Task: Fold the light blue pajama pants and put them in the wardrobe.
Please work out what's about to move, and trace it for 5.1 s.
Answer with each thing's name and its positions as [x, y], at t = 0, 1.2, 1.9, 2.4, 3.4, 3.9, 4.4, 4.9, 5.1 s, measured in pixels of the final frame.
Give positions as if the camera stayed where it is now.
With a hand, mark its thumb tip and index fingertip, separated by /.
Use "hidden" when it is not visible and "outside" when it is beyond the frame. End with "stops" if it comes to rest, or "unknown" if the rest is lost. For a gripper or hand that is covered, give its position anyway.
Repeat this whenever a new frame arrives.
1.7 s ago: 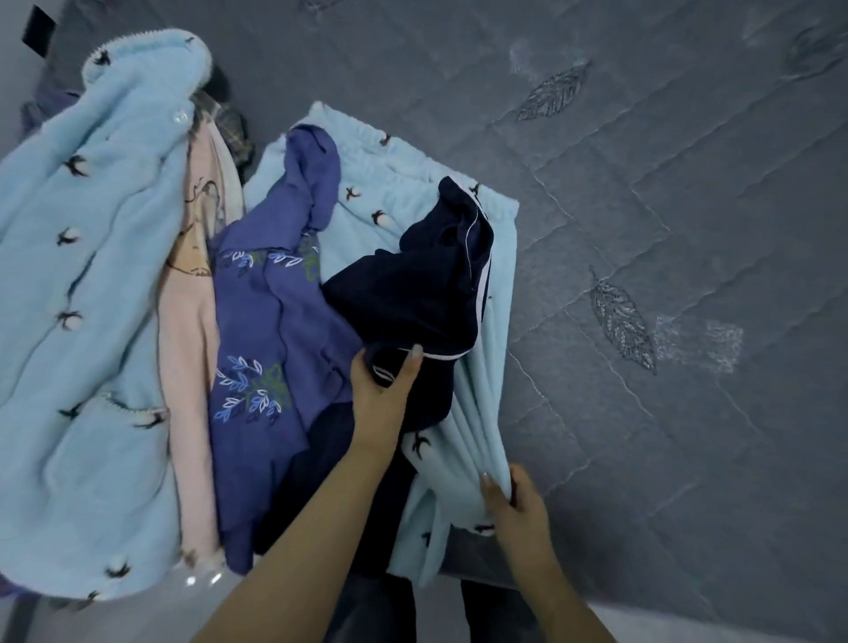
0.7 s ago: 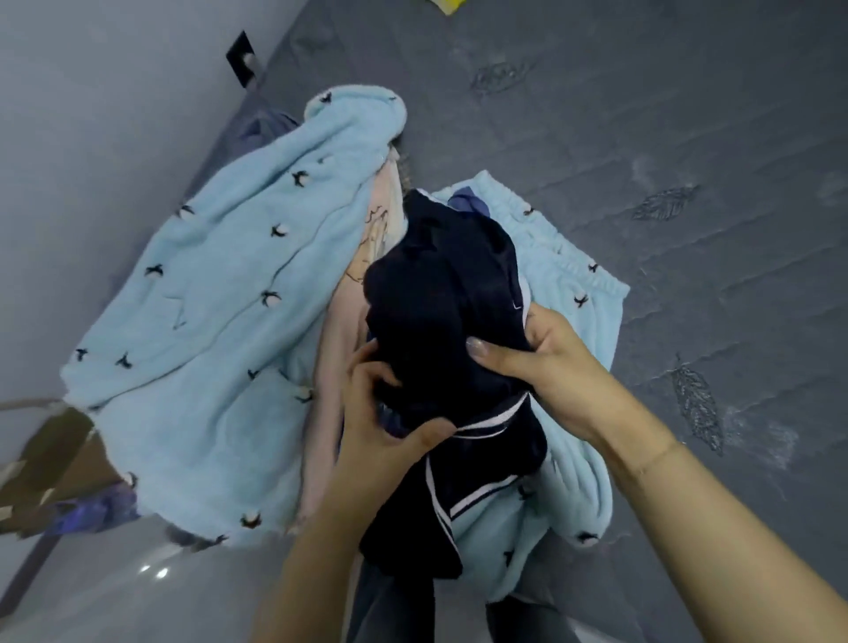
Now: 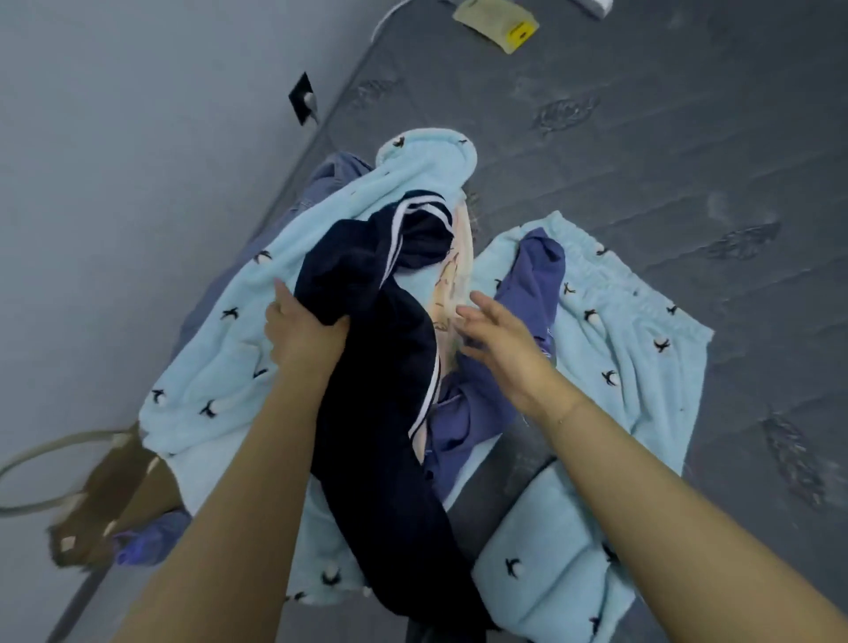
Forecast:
light blue pajama pants: [610, 384] [743, 497] [792, 527] [749, 503] [742, 523] outside outside outside outside
navy garment with white stripes: [378, 384] [305, 374] stops
purple embroidered garment: [497, 358] [497, 358] [530, 420] [516, 346] [564, 265] stops
left hand: [350, 310]/[285, 281] [754, 505]/[730, 460] [608, 455]/[574, 415] [543, 281]/[544, 275] [721, 376]/[686, 394] outside/[835, 383] outside outside outside
right hand: [459, 324]/[469, 295] outside [740, 550]/[742, 509] [633, 514]/[623, 481] outside outside outside outside outside

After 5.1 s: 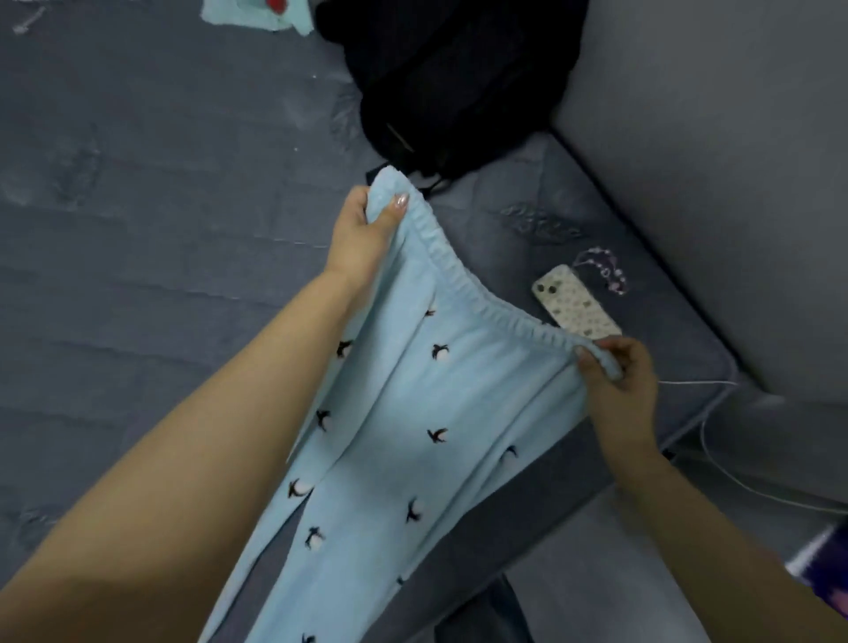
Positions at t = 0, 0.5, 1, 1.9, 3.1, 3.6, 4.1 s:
light blue pajama pants: [391, 451] [454, 427] [359, 476] [209, 590] [192, 612] [169, 578] [116, 536]
left hand: [405, 195]/[392, 212] [471, 239]/[452, 238] [273, 477]/[256, 449] outside outside outside outside
right hand: [578, 348]/[592, 350] [610, 352]/[628, 324] [402, 476]/[397, 426] outside outside [72, 540]/[82, 528] [23, 555]/[11, 521]

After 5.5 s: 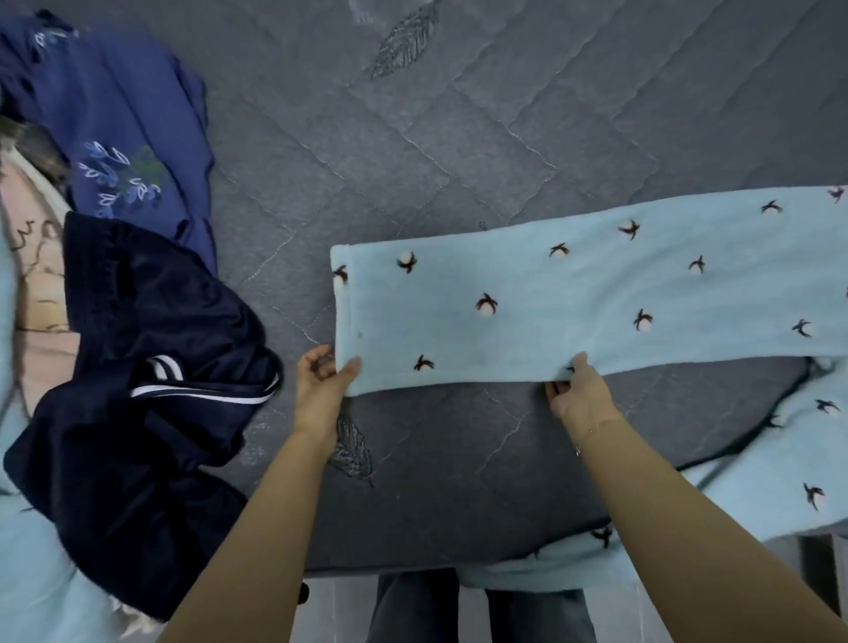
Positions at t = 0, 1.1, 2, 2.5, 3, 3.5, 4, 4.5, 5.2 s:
light blue pajama pants: [662, 312] [771, 322] outside outside [824, 307] [824, 307] [799, 320] [829, 346] outside
left hand: [358, 358]/[337, 349] [572, 303]/[549, 257] [829, 204]/[805, 188] outside/[846, 144] [837, 241]/[831, 196] outside outside outside outside
right hand: [567, 344]/[560, 352] [689, 390]/[674, 383] outside outside outside outside outside outside outside

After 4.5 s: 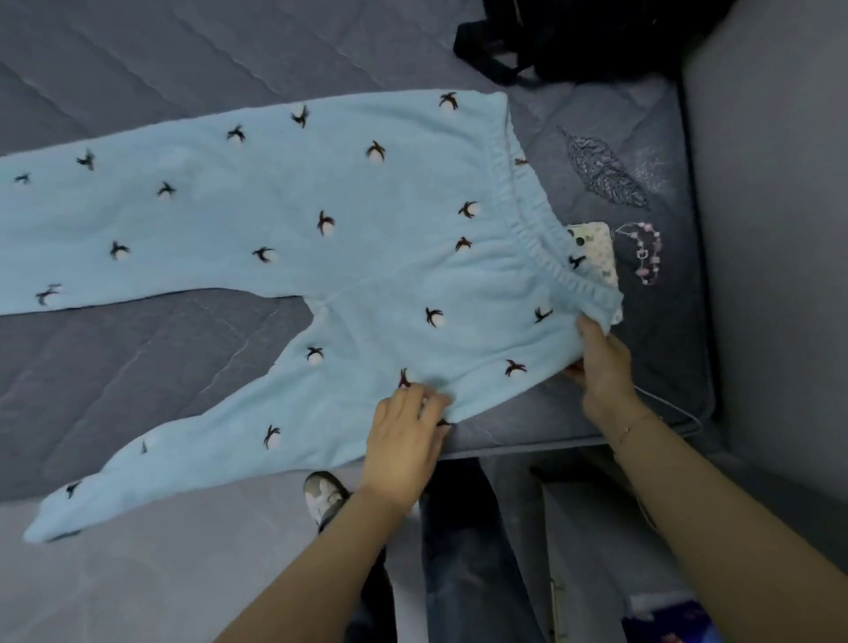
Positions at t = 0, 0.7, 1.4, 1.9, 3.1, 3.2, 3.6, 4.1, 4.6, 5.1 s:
light blue pajama pants: [325, 278] [298, 249] [304, 257] [283, 247] [232, 217] [222, 221] [163, 246] [93, 253] [135, 239] [122, 245]
left hand: [441, 436]/[441, 402] [362, 327]/[350, 318] [298, 120]/[287, 124] [249, 129]/[250, 139] [88, 447]/[104, 414] [56, 451]/[68, 421] outside outside outside outside
right hand: [577, 307]/[573, 309] [566, 206]/[559, 208] [428, 110]/[431, 113] [425, 180]/[442, 135] [171, 401]/[146, 374] [148, 378]/[118, 350] outside outside/[6, 283] outside/[18, 160] [7, 152]/[28, 166]

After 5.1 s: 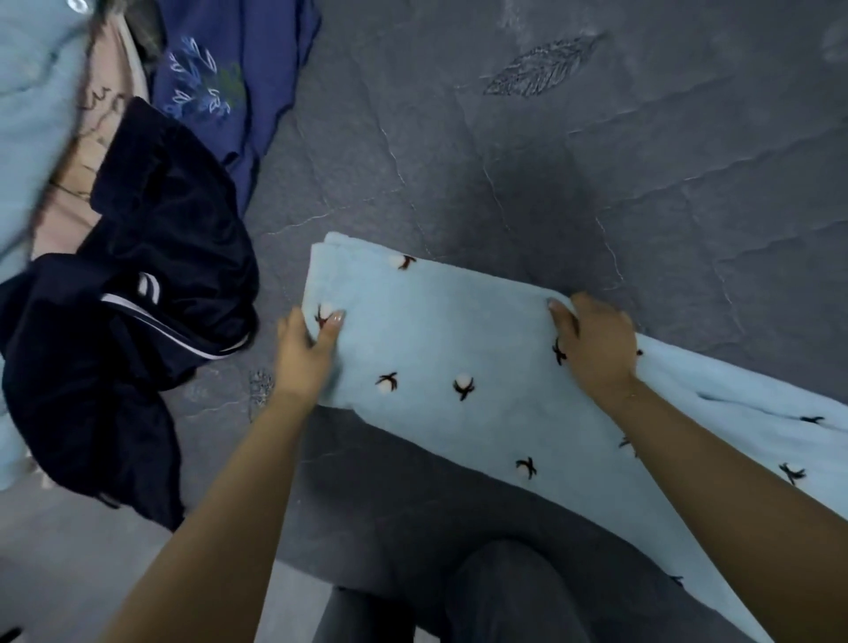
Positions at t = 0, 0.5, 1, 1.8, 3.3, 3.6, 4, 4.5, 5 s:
light blue pajama pants: [570, 418] [558, 425] [718, 513] [714, 469] [758, 484] [799, 494] [798, 513] [791, 526] [840, 531]
left hand: [337, 315]/[322, 319] [323, 315]/[302, 315] [513, 358]/[504, 319] [552, 376]/[521, 341] [733, 462]/[704, 406] [782, 476]/[755, 425] [603, 502]/[623, 474] [584, 548]/[603, 479] [587, 512]/[615, 467]
right hand: [555, 302]/[567, 328] [544, 349]/[550, 321] [572, 447]/[581, 417] [790, 392]/[793, 388] outside outside [739, 506]/[782, 503] [774, 526]/[777, 553] [779, 507]/[778, 485]

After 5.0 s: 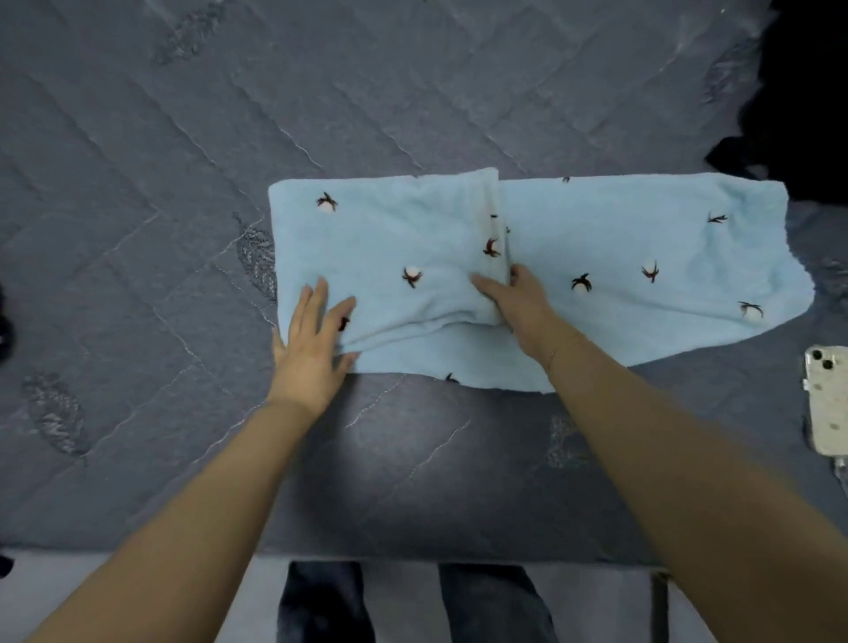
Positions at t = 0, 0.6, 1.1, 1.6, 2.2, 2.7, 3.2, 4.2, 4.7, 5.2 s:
light blue pajama pants: [523, 272] [579, 268] [570, 267] [590, 262] [606, 259] [592, 268] [581, 266] [508, 264] [505, 262] [517, 284]
left hand: [349, 352]/[349, 302] [462, 352]/[510, 288] [509, 383]/[514, 308] [515, 361]/[533, 344] [550, 338]/[539, 333] [483, 422]/[523, 353] [531, 317]/[509, 330] [446, 243]/[443, 253] [468, 264]/[414, 170] [546, 161]/[543, 177]
right hand: [469, 271]/[486, 266] [779, 288]/[786, 277] [758, 293]/[790, 285] [669, 328]/[652, 332] [565, 359]/[581, 344] [569, 404]/[574, 407] [657, 345]/[647, 349] [489, 377]/[467, 310] [565, 341]/[557, 316] [591, 369]/[585, 390]

